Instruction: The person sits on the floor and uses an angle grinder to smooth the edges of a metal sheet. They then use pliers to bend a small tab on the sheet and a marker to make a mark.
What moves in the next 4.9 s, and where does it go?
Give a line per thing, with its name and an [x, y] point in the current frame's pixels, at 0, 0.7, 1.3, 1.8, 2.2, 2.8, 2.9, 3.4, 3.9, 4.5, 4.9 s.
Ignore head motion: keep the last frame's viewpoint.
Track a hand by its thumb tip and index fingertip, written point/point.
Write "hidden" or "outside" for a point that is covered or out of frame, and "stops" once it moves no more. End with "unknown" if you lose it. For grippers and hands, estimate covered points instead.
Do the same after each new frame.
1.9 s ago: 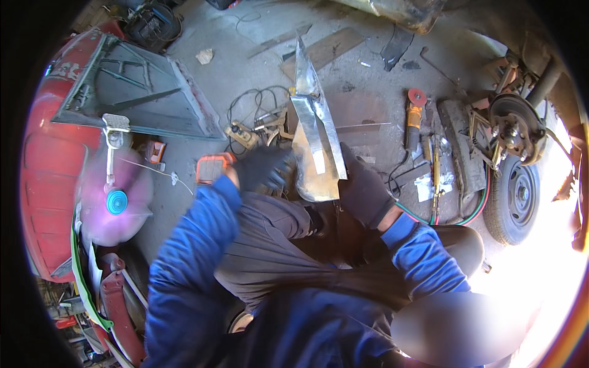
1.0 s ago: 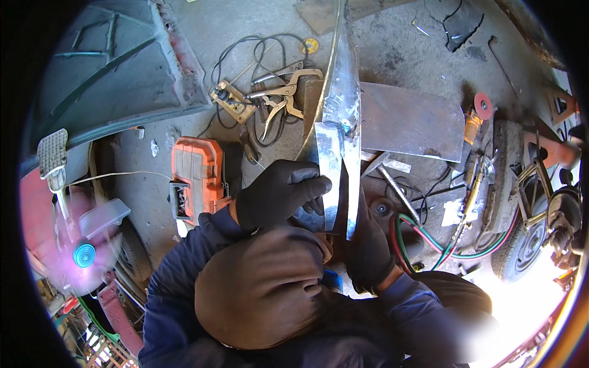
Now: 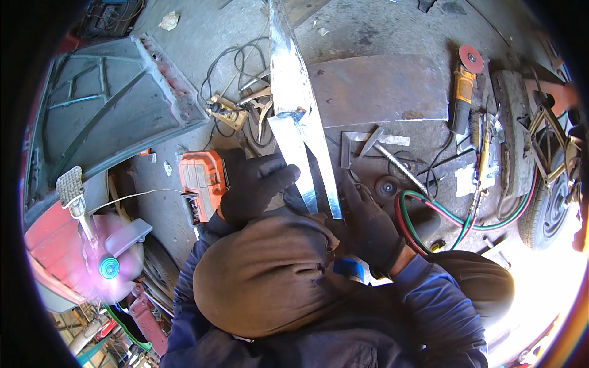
shiny pointed sheet metal piece: [296, 115] [292, 105] [299, 95] [301, 110] [303, 109] [298, 104] [298, 100] [298, 103] stops
orange angle grinder: [465, 87] [465, 87] [465, 87] [471, 83] [493, 90] [494, 178] [486, 167] [436, 163] [378, 156] [345, 150] [346, 147]
left hand: [294, 172]/[294, 177] [273, 156]/[275, 163] [281, 169]/[285, 153] [258, 160]/[257, 144] [261, 173]/[264, 156] [273, 155]/[278, 159] stops
right hand: [334, 218]/[341, 168] [353, 216]/[358, 174] [467, 101]/[481, 97] [460, 93]/[469, 90] [502, 93]/[489, 98] [513, 221]/[469, 170] [498, 210]/[469, 161] [428, 204]/[434, 150] [364, 191]/[393, 161] [339, 184]/[371, 147] [338, 179]/[371, 143]

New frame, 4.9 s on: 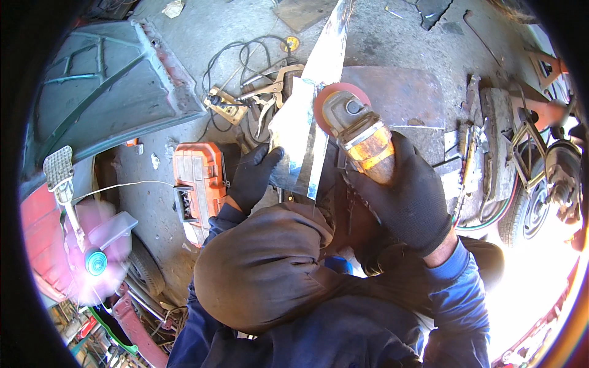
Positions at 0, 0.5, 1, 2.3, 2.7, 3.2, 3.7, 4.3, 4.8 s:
orange angle grinder: [368, 144] [365, 146] [364, 147] [359, 106] [360, 103] [367, 104] [380, 109] [366, 135] [364, 134]
right hand: [356, 173]/[383, 143] [357, 176]/[384, 141] [355, 176]/[381, 142] [355, 137]/[383, 110] [355, 136]/[383, 109] [361, 136]/[390, 108] [372, 141]/[398, 114] [357, 165]/[387, 129] [356, 163]/[384, 131]

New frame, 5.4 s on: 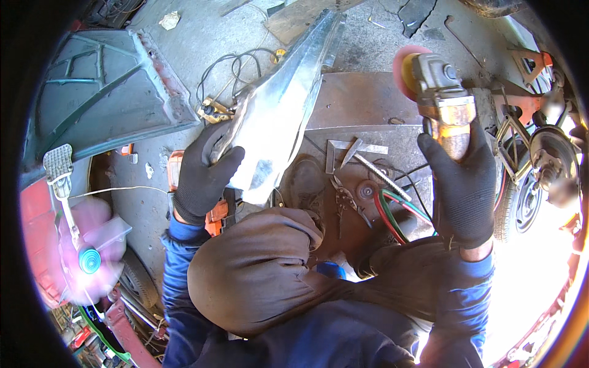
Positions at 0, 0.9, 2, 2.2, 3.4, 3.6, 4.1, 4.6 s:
shiny pointed sheet metal piece: [279, 110] [308, 99] [304, 102] [305, 101] [303, 105] [305, 105] [300, 111] [303, 104]
orange angle grinder: [449, 120] [386, 133] [384, 125] [385, 126] [376, 123] [380, 125] [367, 124] [414, 151]
left hand: [241, 151]/[238, 125] [273, 167]/[284, 130] [275, 164]/[289, 127] [275, 163]/[288, 127] [270, 163]/[286, 124] [270, 161]/[285, 122] [266, 156]/[279, 121] [267, 154]/[276, 119]
right hand: [426, 137]/[439, 122] [386, 162]/[404, 100] [370, 139]/[384, 89] [370, 137]/[384, 91] [356, 137]/[371, 92] [364, 141]/[384, 88] [351, 139]/[364, 92] [413, 150]/[420, 126]

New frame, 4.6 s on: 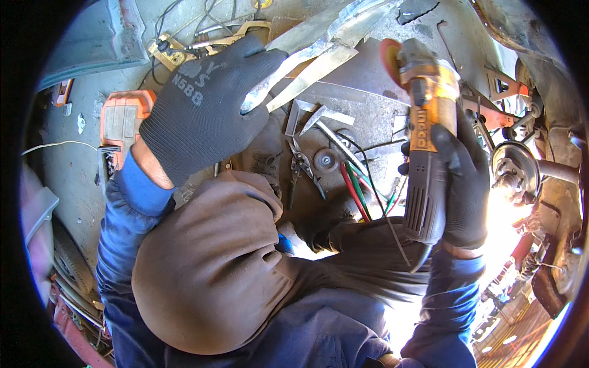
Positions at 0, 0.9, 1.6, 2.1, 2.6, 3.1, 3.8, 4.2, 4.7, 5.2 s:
shiny pointed sheet metal piece: [318, 44] [318, 54] [317, 21] outside outside outside outside outside stops
orange angle grinder: [429, 129] [457, 182] [437, 167] [406, 178] [402, 174] [398, 173] stops
left hand: [248, 95]/[275, 53] outside outside unknown
right hand: [439, 128]/[432, 107] [461, 197]/[444, 173] [444, 188]/[423, 159] [414, 187]/[390, 170] [405, 183]/[384, 167] [396, 183]/[380, 167] [393, 185]/[382, 161] [394, 181]/[379, 163] [394, 184]/[383, 159] [396, 188]/[385, 162]

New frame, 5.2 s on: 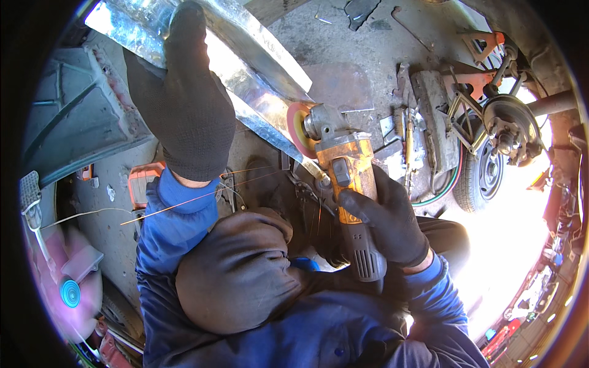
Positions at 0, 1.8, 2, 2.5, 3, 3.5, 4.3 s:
shiny pointed sheet metal piece: [239, 66] [244, 72] [244, 69] [244, 71] [244, 74] [241, 66] [265, 99]
orange angle grinder: [350, 178] [348, 186] [346, 182] [347, 183] [351, 184] [347, 181] [430, 171]
left hand: [183, 57]/[185, 9] [183, 57]/[189, 12] [185, 51]/[188, 10] [192, 42]/[188, 7] [187, 44]/[181, 12] [190, 22]/outside [183, 56]/[176, 44]
right hand: [344, 194]/[342, 173] [339, 203]/[337, 178] [340, 197]/[338, 171] [340, 197]/[337, 174] [347, 199]/[342, 174] [341, 197]/[336, 174] [436, 176]/[418, 164]

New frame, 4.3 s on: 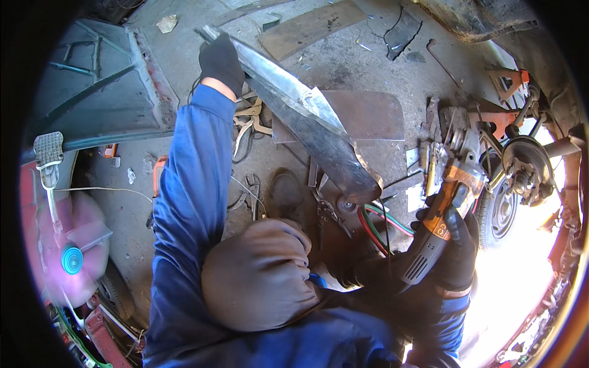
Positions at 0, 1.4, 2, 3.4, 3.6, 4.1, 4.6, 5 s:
shiny pointed sheet metal piece: [304, 115] [275, 149] [285, 152] [285, 152] [285, 152] [285, 152] [285, 152] [290, 149]
orange angle grinder: [451, 202] [480, 177] [433, 117] [412, 119] stops
left hand: [230, 59]/[225, 46] [236, 62]/[243, 64] [221, 140]/[246, 140] [259, 207]/[261, 210] [258, 203]/[260, 207] [253, 190]/[259, 194] [247, 137]/[263, 142] [271, 146]/[281, 139]
right hand: [455, 207]/[440, 196] [492, 217]/[486, 178] [431, 138]/[436, 113] [402, 144]/[400, 128] [406, 167]/[411, 168] [383, 209]/[378, 205] [429, 207]/[422, 211] [408, 180]/[410, 173]

